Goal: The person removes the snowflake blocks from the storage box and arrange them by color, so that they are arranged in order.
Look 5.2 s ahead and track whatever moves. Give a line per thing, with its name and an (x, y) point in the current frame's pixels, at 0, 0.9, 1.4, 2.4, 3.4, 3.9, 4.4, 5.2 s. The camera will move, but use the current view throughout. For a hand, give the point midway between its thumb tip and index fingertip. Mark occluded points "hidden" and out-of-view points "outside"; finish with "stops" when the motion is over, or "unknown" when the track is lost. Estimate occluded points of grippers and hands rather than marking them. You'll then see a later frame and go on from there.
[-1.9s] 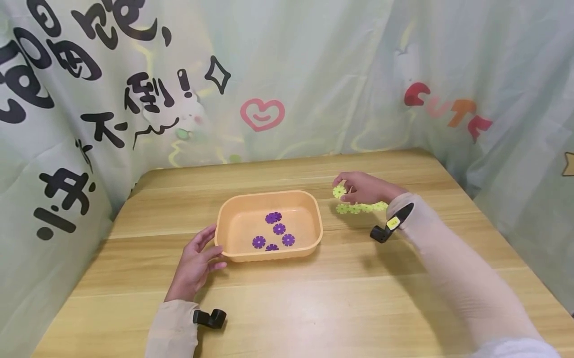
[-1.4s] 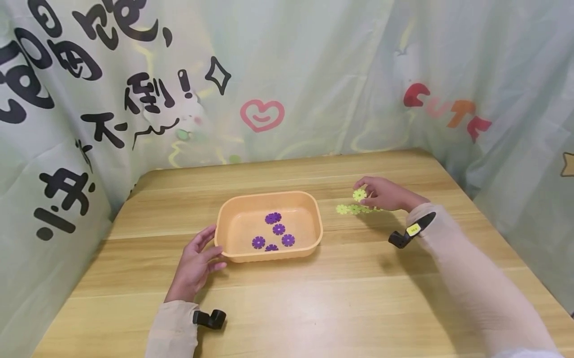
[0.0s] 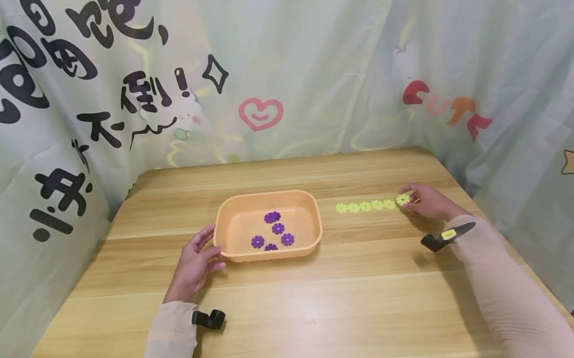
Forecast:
right hand: (407, 202) (405, 205) (401, 203) (339, 193) (285, 212) (281, 226) (283, 227) (275, 224)

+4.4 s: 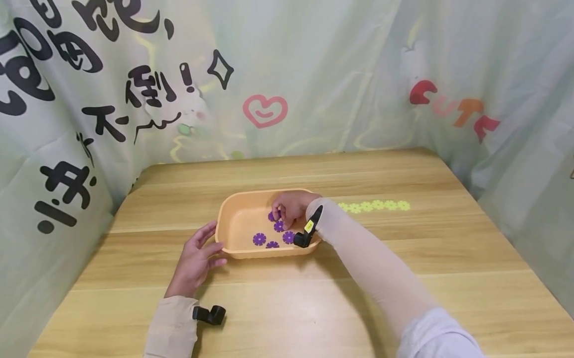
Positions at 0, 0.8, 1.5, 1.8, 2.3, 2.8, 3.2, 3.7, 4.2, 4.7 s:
purple snowflake block: (273, 216) (273, 216) (273, 219) (276, 218) (279, 210) (288, 198) (301, 193) (318, 189) (335, 196) (343, 207)
right hand: (285, 225) (277, 222) (278, 224) (280, 223) (279, 214) (289, 202) (303, 196) (321, 192) (338, 199) (347, 211)

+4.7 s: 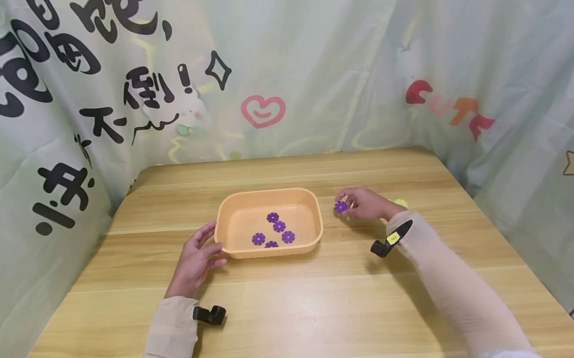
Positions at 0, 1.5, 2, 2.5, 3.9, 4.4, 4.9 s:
purple snowflake block: (342, 206) (344, 218) stops
right hand: (345, 210) (348, 222) (344, 211) (317, 200) (278, 220) (281, 224) (282, 219)

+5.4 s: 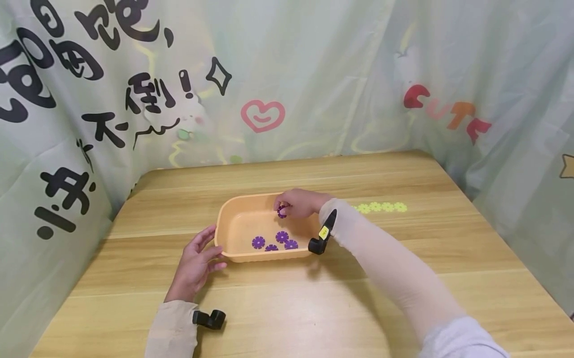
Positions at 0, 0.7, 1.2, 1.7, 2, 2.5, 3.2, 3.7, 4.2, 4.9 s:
purple snowflake block: (282, 211) (308, 200) (330, 205) (348, 209) (354, 213) (356, 220) stops
right hand: (283, 213) (308, 202) (332, 207) (350, 212) (357, 216) (359, 224) (359, 224) (358, 222) (348, 211) (318, 199)

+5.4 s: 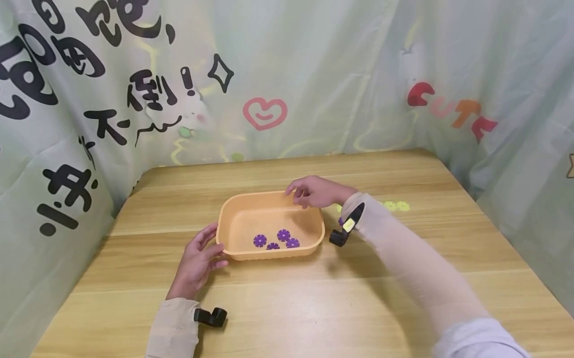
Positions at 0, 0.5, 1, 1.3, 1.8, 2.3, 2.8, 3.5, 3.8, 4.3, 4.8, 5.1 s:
purple snowflake block: (283, 235) (283, 235) (283, 235) (277, 228) (276, 226) (276, 227) (281, 218) (291, 205) (300, 201) (325, 200) (349, 206) (360, 209)
right hand: (295, 200) (285, 220) (282, 231) (280, 228) (281, 227) (284, 228) (283, 225) (291, 210) (302, 205) (328, 203) (353, 208) (365, 211)

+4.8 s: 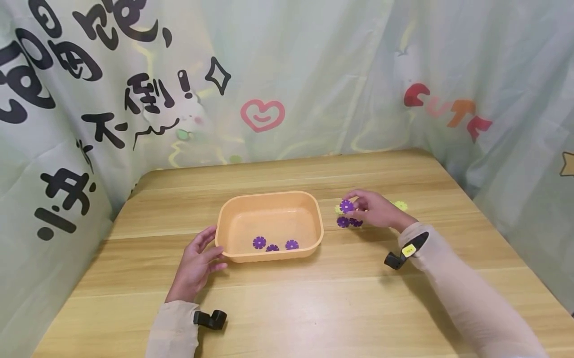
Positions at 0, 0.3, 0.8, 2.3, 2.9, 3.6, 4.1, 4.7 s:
purple snowflake block: (347, 206) (358, 209) (367, 214) (367, 220) stops
right hand: (351, 208) (363, 211) (372, 218) (371, 222) (354, 208) (311, 203) (285, 215) (261, 233)

